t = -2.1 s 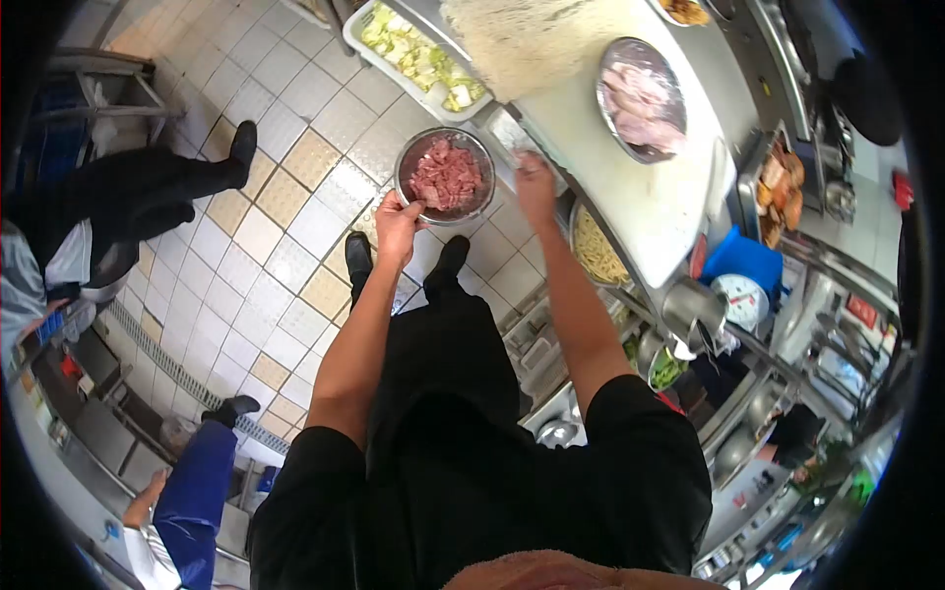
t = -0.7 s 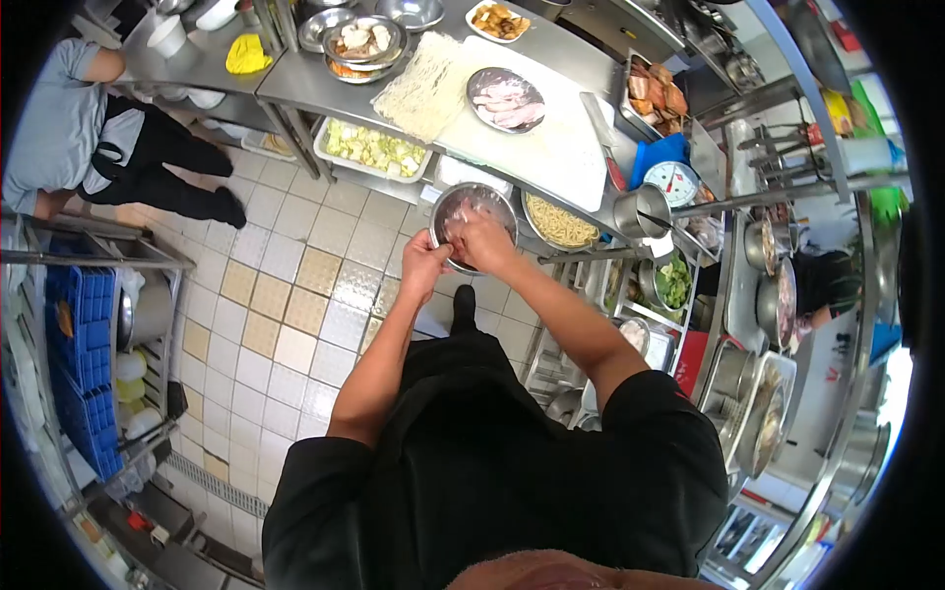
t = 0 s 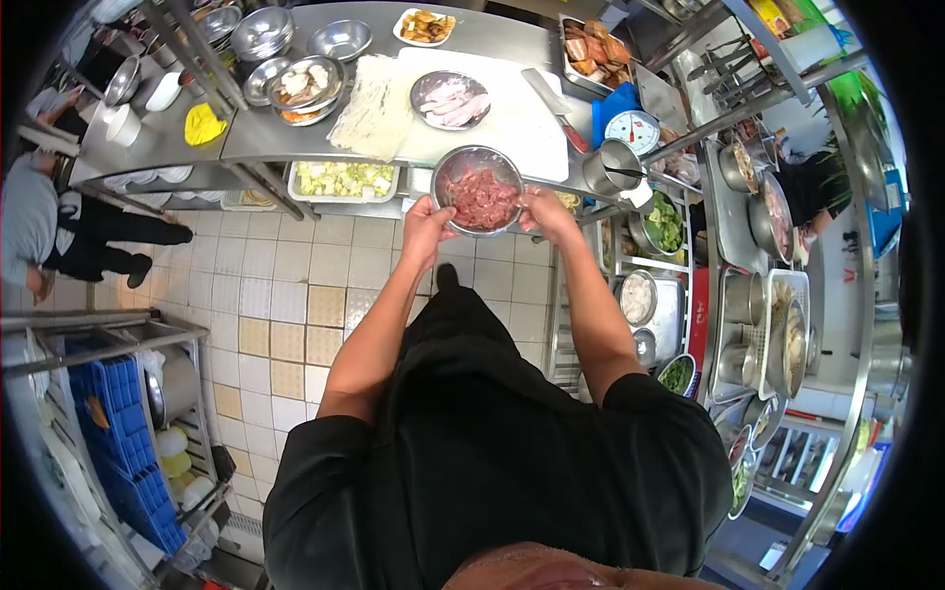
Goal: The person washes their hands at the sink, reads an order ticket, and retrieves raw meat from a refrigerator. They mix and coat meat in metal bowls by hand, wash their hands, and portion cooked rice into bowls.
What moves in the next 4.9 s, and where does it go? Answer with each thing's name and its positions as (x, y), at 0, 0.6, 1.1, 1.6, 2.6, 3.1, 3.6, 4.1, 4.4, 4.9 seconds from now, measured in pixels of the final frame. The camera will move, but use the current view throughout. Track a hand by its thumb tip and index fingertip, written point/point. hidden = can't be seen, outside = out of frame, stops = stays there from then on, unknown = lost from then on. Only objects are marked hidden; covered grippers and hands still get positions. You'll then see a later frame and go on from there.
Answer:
steel bowl of red meat pieces: (477, 190) (470, 104) (509, 111) (536, 124) (544, 123) (545, 129) (489, 112) (244, 134) (142, 151) (72, 177)
steel bowl of pale raw chicken pieces: (449, 100) (443, 93) (503, 113) (517, 127) (527, 126) (529, 132) (475, 115) (263, 139) (161, 153) (86, 183)
white square dish of fried food: (424, 27) (424, 27) (424, 27) (424, 27) (424, 27) (419, 24) (344, 23) (139, 181) (89, 226) (52, 252)
left hand: (454, 208)/(446, 211) (422, 113)/(419, 111) (455, 86)/(450, 94) (331, 32)/(323, 52) (382, 25)/(376, 24) (398, 32)/(400, 37) (318, 41)/(319, 47) (133, 207)/(139, 203) (89, 252)/(91, 247) (55, 271)/(57, 270)
right hand: (516, 200)/(514, 198) (493, 124)/(481, 126) (533, 127)/(526, 127) (558, 143)/(550, 141) (566, 143)/(559, 144) (565, 147)/(558, 145) (518, 132)/(509, 128) (287, 135)/(282, 138) (170, 139)/(170, 140) (86, 164)/(89, 166)

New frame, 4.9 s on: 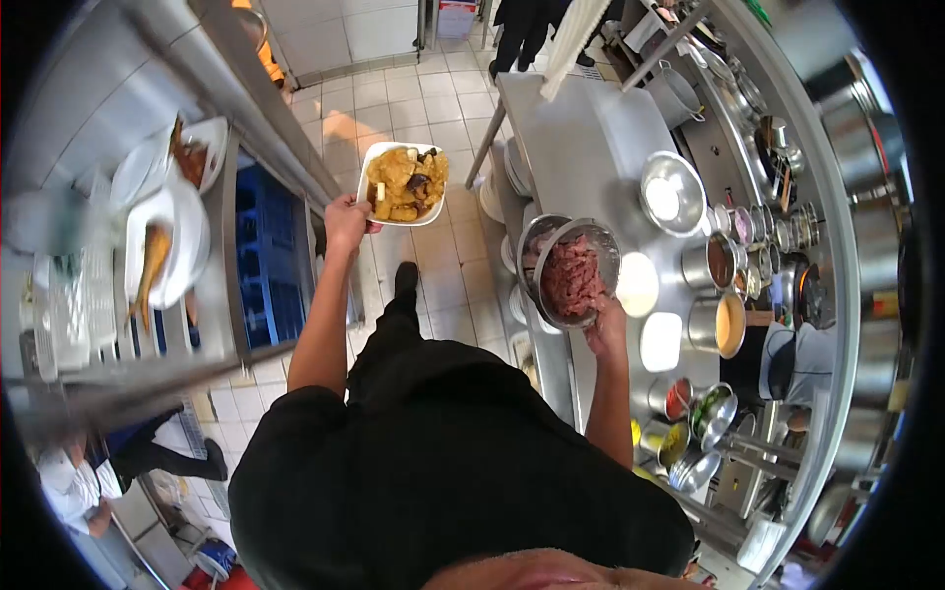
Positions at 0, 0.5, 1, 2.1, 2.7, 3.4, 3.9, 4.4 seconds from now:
steel bowl of red meat pieces: (576, 274) (509, 76) outside outside outside outside outside hidden
steel bowl of pale raw chicken pieces: (551, 255) (495, 92) (486, 1) hidden outside outside outside hidden
white square dish of fried food: (403, 183) (435, 34) outside outside outside outside outside hidden
plastic-wrapped steel bowl of pale meat: hidden hidden outside outside outside outside outside (509, 10)
left hand: (369, 206)/(372, 201) (407, 44)/(410, 46) outside outside outside outside outside (521, 5)/(529, 12)
right hand: (594, 296)/(586, 284) (531, 106)/(528, 106) (510, 4)/(506, 5) outside outside outside outside (486, 3)/(482, 8)

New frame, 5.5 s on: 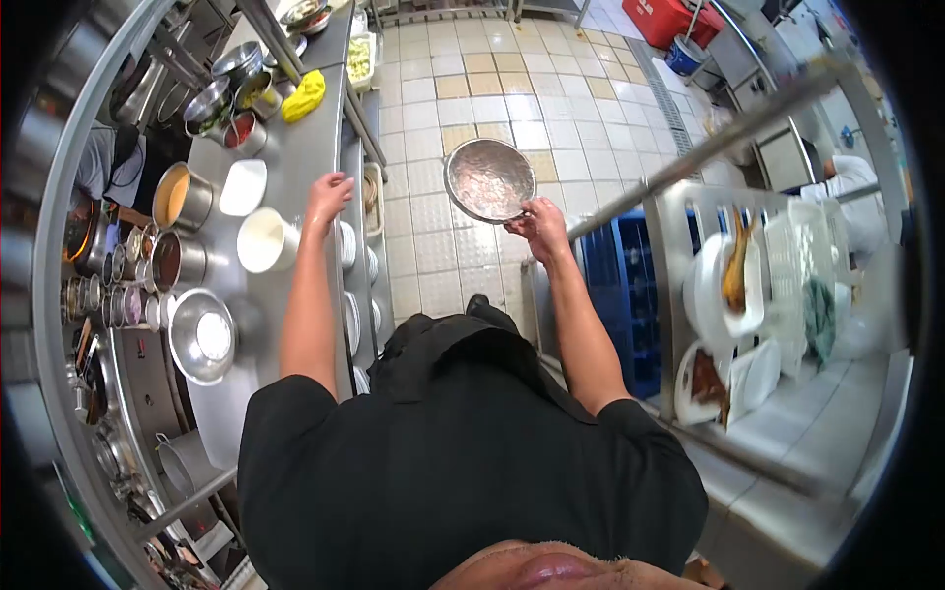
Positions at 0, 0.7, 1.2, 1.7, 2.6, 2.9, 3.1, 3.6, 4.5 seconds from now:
plastic-wrapped steel bowl of pale meat: (490, 180) (494, 29) outside outside outside hidden hidden hidden hidden
stacked steel bowls of sliced mushrooms and vegetables: (306, 15) (306, 15) (304, 16) (275, 24) (255, 30) (255, 30) hidden hidden hidden
left hand: (354, 181)/(344, 177) (315, 92)/(298, 91) (318, 25)/(319, 30) (291, 32)/(291, 35) (275, 23)/(272, 32) outside outside outside (677, 19)/(677, 19)
right hand: (526, 206)/(527, 207) (516, 37)/(516, 40) outside outside outside outside outside (659, 22)/(656, 24) (773, 59)/(772, 62)

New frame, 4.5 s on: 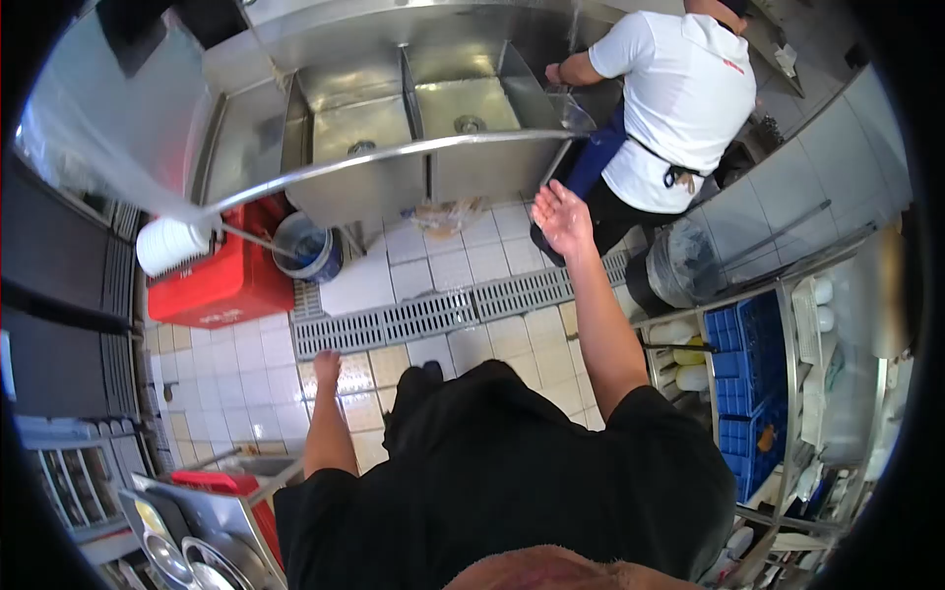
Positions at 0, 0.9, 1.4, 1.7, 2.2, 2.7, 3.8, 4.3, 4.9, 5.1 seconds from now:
left hand: (339, 359)/(334, 354) (324, 213)/(315, 207) (321, 237)/(316, 239) (326, 278)/(322, 284) (420, 423)/(413, 430) (328, 475)/(331, 475) (182, 573)/(185, 571) (168, 553)/(174, 560) (172, 553)/(179, 562) (174, 561)/(185, 574)
right hand: (560, 188)/(550, 183) (573, 59)/(570, 62) (570, 65)/(572, 66) (577, 71)/(578, 69) (526, 65)/(525, 71) (228, 198)/(228, 194) (134, 509)/(135, 506) (134, 515)/(135, 526) (148, 515)/(160, 528) (143, 511)/(155, 520)

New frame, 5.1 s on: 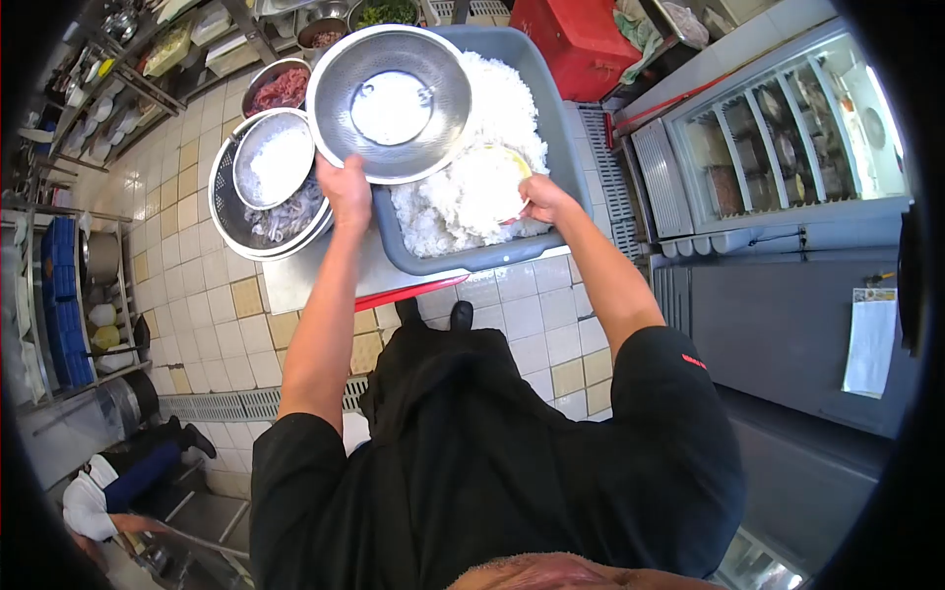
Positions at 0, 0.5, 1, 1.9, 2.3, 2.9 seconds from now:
perforated steel colander bowl: (390, 102) (427, 134) (395, 105) (382, 99) (451, 147) (466, 151)
pale yellow scoop bowl: (495, 184) (449, 112) (510, 127) (541, 138) (451, 133) (464, 123)
left hand: (356, 157)/(339, 135) (387, 162)/(378, 134) (367, 157)/(348, 133) (346, 135)/(331, 101) (412, 171)/(407, 140) (430, 177)/(425, 148)
right hand: (518, 197)/(502, 181) (492, 129)/(492, 85) (531, 145)/(524, 118) (554, 158)/(544, 146) (485, 156)/(471, 116) (525, 131)/(522, 95)

